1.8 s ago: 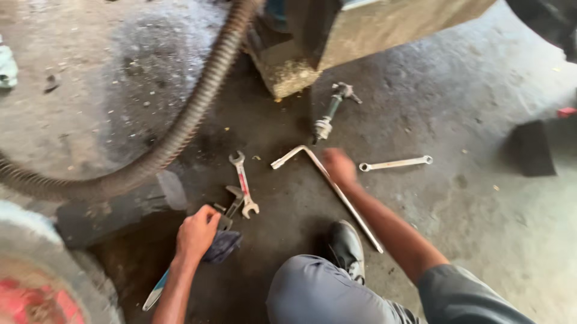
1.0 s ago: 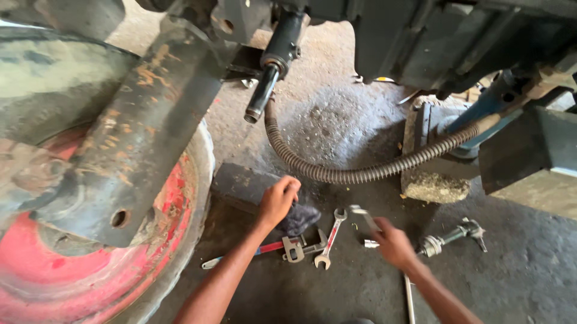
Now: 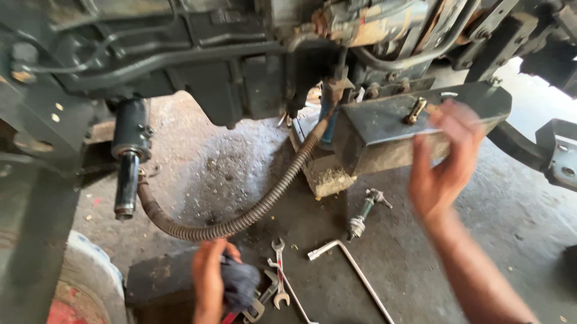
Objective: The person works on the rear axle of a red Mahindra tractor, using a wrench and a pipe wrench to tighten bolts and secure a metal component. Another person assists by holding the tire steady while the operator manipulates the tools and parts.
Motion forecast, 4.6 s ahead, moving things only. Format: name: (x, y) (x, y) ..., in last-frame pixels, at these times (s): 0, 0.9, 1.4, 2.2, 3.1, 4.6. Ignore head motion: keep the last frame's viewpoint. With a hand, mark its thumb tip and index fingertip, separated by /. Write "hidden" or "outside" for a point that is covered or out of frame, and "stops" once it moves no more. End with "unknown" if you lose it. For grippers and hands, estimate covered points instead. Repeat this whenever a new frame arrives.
dark blue rag: (240, 284) (226, 278) (218, 270) (227, 247) (216, 260) (227, 250)
small metal banjo bolt: (416, 111) hidden hidden hidden hidden (194, 242)
left hand: (218, 238)/(229, 242) (209, 255)/(212, 249) (203, 251)/(202, 246) (212, 252)/(209, 246) (198, 251)/(207, 255) (214, 256)/(222, 267)
right hand: (418, 135)/(427, 127) (236, 273)/(225, 259) (222, 267)/(216, 258) (227, 235)/(226, 238) (219, 257)/(216, 244) (228, 245)/(225, 245)

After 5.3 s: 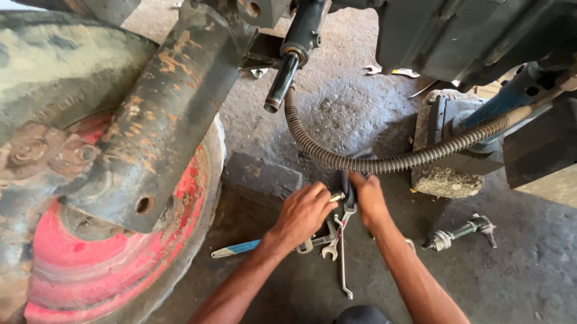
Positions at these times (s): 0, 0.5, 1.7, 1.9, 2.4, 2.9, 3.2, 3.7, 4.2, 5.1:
dark blue rag: (350, 187) hidden (328, 223) (325, 224) (316, 214) (297, 168) (293, 181) (287, 193) (281, 118) (276, 124)
small metal banjo bolt: (336, 197) (330, 203) (331, 191) (332, 192) (336, 184) (332, 123) (339, 154) (353, 208) (334, 90) (255, 44)
ribbed hydraulic hose: (383, 166) (383, 166) (383, 166) (383, 166) (383, 166) (415, 155) (412, 169) (405, 216) (379, 187) (373, 175)
left hand: (336, 205)/(328, 203) (325, 207)/(320, 206) (339, 195)/(342, 189) (335, 196)/(341, 192) (327, 189)/(330, 183) (291, 127)/(297, 110) (289, 149)/(295, 146) (267, 156)/(275, 151) (226, 70)/(234, 70) (234, 72)/(241, 71)
right hand: (349, 178)/(343, 181) (340, 208)/(335, 199) (340, 202)/(344, 188) (340, 203)/(343, 189) (344, 194)/(347, 182) (337, 132)/(345, 117) (336, 153)/(345, 146) (358, 218)/(357, 195) (356, 105)/(345, 91) (267, 41)/(257, 38)

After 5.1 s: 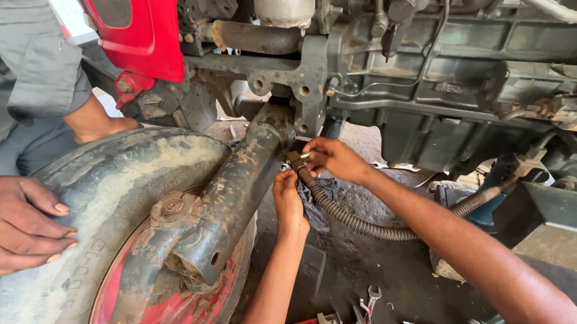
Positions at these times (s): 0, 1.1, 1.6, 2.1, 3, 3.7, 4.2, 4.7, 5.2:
dark blue rag: (319, 203) (292, 197) (299, 195) (303, 198) (306, 194) (359, 228) (375, 229) (375, 225) (372, 220)
small metal banjo bolt: (304, 157) (295, 163) (295, 164) (299, 166) (303, 162) (333, 151) (350, 145) hidden hidden
ribbed hydraulic hose: (389, 233) (397, 234) (394, 236) (396, 240) (397, 238) (407, 224) (413, 223) (414, 220) (410, 215)
left hand: (292, 173)/(296, 172) (281, 171)/(285, 167) (291, 172)/(289, 170) (296, 177)/(291, 170) (299, 171)/(299, 162) (356, 190)/(340, 169) (363, 186)/(342, 169) (360, 181)/(343, 165) (355, 178)/(340, 161)
right hand: (311, 155)/(305, 153) (304, 174)/(298, 163) (305, 176)/(297, 164) (307, 178)/(300, 165) (303, 167)/(304, 161) (346, 145)/(358, 143) (353, 142)/(360, 145) (349, 139)/(356, 143) (344, 137)/(348, 142)

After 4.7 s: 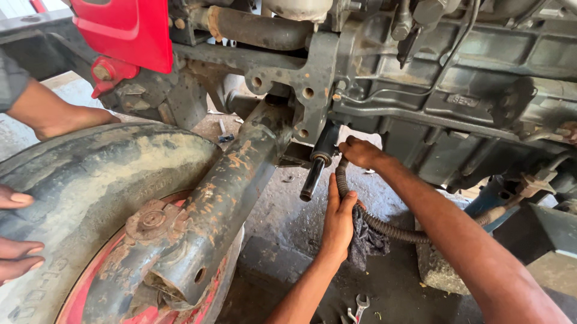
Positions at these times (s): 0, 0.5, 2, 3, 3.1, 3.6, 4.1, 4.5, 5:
dark blue rag: (368, 241) (365, 236) (359, 224) (357, 227) stops
ribbed hydraulic hose: (408, 236) (404, 231) (401, 218) (399, 222) (400, 222) (398, 221) (402, 220) (399, 220) (397, 220)
left hand: (354, 194)/(335, 174) (349, 190)/(332, 170) (343, 182)/(327, 162) (344, 183)/(326, 164) (345, 183)/(326, 164) (341, 183)/(323, 165) (343, 182)/(326, 164) (341, 181)/(324, 162) (338, 183)/(322, 165)
right hand: (342, 144)/(348, 148) (337, 142)/(340, 147) (350, 137)/(348, 141) (345, 136)/(353, 149) (344, 140)/(349, 143) (341, 133)/(344, 147) (343, 138)/(343, 151) (345, 129)/(347, 149) (340, 137)/(345, 142)

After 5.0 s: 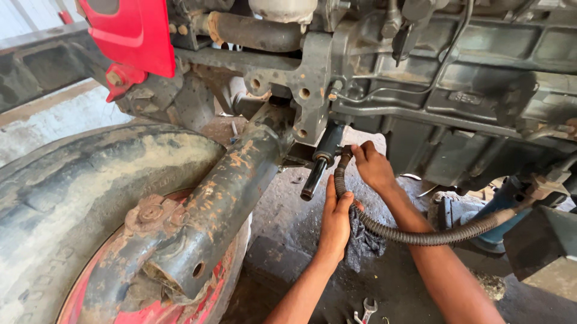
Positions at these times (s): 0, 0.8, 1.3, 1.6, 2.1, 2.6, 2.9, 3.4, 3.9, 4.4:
right hand: (357, 146)/(361, 152) (361, 141)/(362, 154) (360, 150)/(363, 155) (361, 149)/(362, 160) (361, 160)/(360, 154) (364, 156)/(364, 155) (361, 157)/(361, 155) (358, 153)/(359, 150) (363, 152)/(362, 149) (353, 150)/(351, 153)

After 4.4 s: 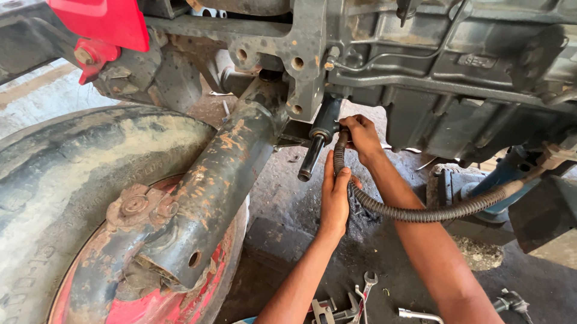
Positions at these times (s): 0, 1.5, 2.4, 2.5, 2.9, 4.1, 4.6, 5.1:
dark blue rag: (362, 212) (358, 206) (361, 214) (363, 224) (360, 261) (361, 290) (374, 278) (360, 247)
small metal banjo bolt: (343, 127) (347, 126) (359, 127) stops
ribbed hydraulic hose: (410, 215) (411, 212) (424, 221) stops
tie rod with ball joints: (501, 305) (501, 305) (501, 305) (501, 305) (501, 305) (500, 298) (490, 281) outside
left hand: (347, 169)/(335, 149) (344, 161)/(345, 153) (329, 172)/(347, 168) (329, 183)/(347, 180) (366, 221)/(365, 218) (359, 281)/(357, 291) (373, 273)/(371, 269) (360, 237)/(359, 221)
right hand: (345, 120)/(343, 123) (358, 116)/(347, 124) (373, 125)/(353, 134) (381, 146)/(365, 151) (360, 227)/(355, 219) outside/(463, 303) (463, 280)/(468, 267) (398, 271)/(383, 263)

